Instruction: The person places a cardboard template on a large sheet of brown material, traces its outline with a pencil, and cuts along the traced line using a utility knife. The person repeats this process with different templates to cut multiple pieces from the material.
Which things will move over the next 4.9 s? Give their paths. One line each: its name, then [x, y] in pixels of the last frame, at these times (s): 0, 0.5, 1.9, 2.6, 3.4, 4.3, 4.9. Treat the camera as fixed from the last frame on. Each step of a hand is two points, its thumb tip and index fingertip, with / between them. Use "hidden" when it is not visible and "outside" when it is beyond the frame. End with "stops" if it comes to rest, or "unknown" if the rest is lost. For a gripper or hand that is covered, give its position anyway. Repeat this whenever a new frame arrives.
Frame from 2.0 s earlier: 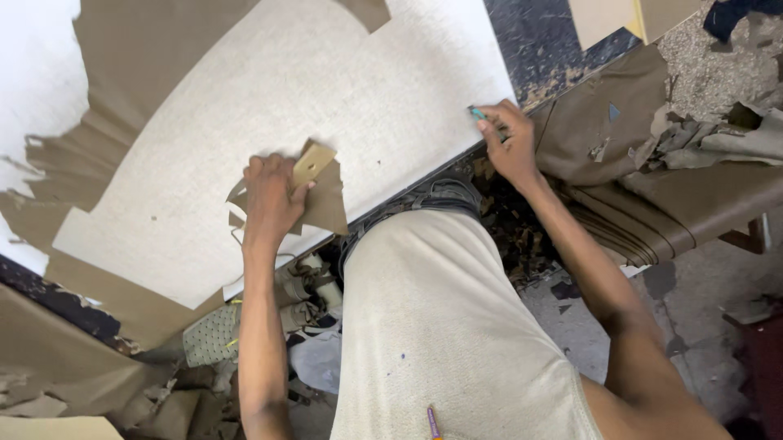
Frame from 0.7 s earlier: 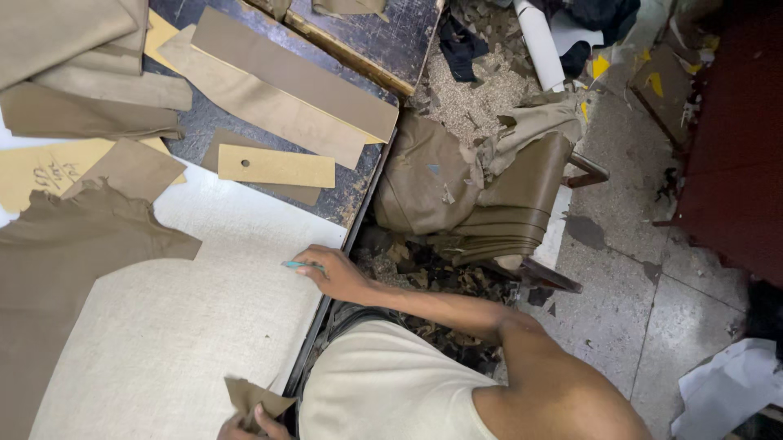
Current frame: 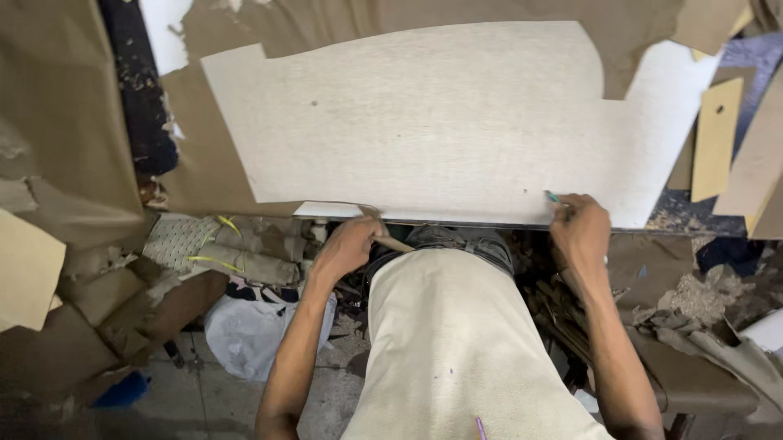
teal utility knife: [555, 199] [480, 154] [656, 107] [665, 123] [554, 157] [596, 173] [741, 178]
large ragged brown leather sheet: [416, 12] [416, 12] [458, 14] [442, 43] [482, 142] [473, 139] [617, 131]
wide brown leather offcut: [202, 153] [199, 154] [207, 175] [171, 178] stops
beige leather strip: [752, 159] [752, 159] [752, 159] [752, 159] [752, 159] [752, 159] [763, 128]
left hand: [365, 237]/[374, 230] [264, 170]/[261, 156] [132, 49]/[110, 35] [306, 76]/[298, 67] [393, 168]/[388, 129] [485, 193]/[487, 153] [543, 198]/[558, 183]
right hand: [561, 206]/[560, 195] [479, 161]/[479, 149] [650, 85]/[652, 104] [637, 111]/[632, 135] [554, 139]/[565, 151] [594, 158]/[593, 168] [716, 176]/[755, 172]

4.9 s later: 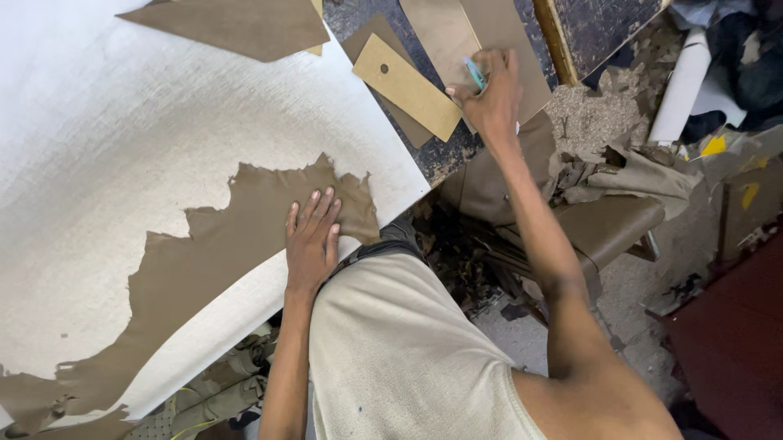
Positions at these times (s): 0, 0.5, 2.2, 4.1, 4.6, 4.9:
teal utility knife: [475, 75] [472, 149] [537, 96] hidden [379, 208] [397, 195]
large ragged brown leather sheet: [220, 251] [252, 210] [252, 210] [157, 316] [105, 368] [125, 366]
beige leather strip: [440, 37] [422, 75] hidden hidden hidden hidden
brown leather strip: [508, 37] [508, 37] [480, 51] hidden [484, 81] [484, 81]
long cardboard template with handwriting: [471, 24] [471, 24] [471, 24] [419, 85] [201, 293] [218, 282]
left hand: [335, 223]/[338, 200] [399, 130]/[415, 109] outside [196, 287]/[146, 291] [201, 309]/[169, 288] [206, 305]/[180, 283]
right hand: [457, 86]/[479, 63] [446, 140]/[442, 139] [500, 101]/[528, 85] [455, 56]/[471, 59] [361, 201]/[349, 194] [379, 198]/[378, 179]

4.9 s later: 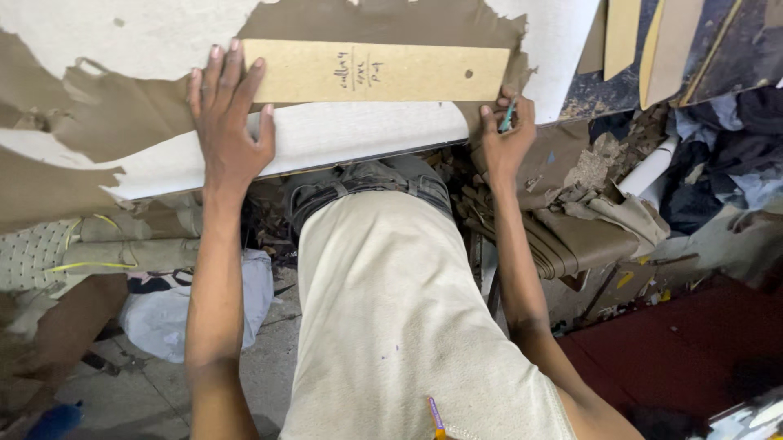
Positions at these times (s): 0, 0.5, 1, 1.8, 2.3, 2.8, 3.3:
teal utility knife: [508, 116] [510, 128] [507, 106] [475, 48] [275, 28] [503, 32] [500, 66]
large ragged brown leather sheet: [171, 110] [164, 108] [151, 110] [199, 97] stops
long cardboard template with handwriting: [374, 72] [357, 86] [362, 63] [388, 53] [408, 55] [383, 57] [357, 68]
left hand: [267, 108]/[261, 62] [253, 114]/[246, 75] [254, 106]/[243, 67] [321, 113]/[301, 61] [391, 133]/[372, 77] [372, 125]/[362, 67] [441, 109]/[457, 66]
right hand: [487, 110]/[500, 91] [483, 121]/[483, 112] [481, 90]/[490, 75] [474, 62]/[468, 44] [294, 32]/[270, 15] [513, 46]/[502, 37] [499, 75]/[504, 57]

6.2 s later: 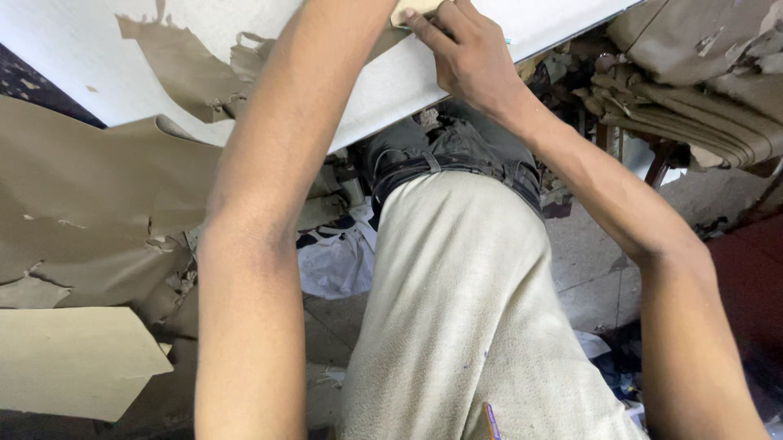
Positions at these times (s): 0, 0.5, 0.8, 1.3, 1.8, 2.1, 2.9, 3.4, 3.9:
right hand: [441, 39]/[408, 13] [473, 8]/outside unknown

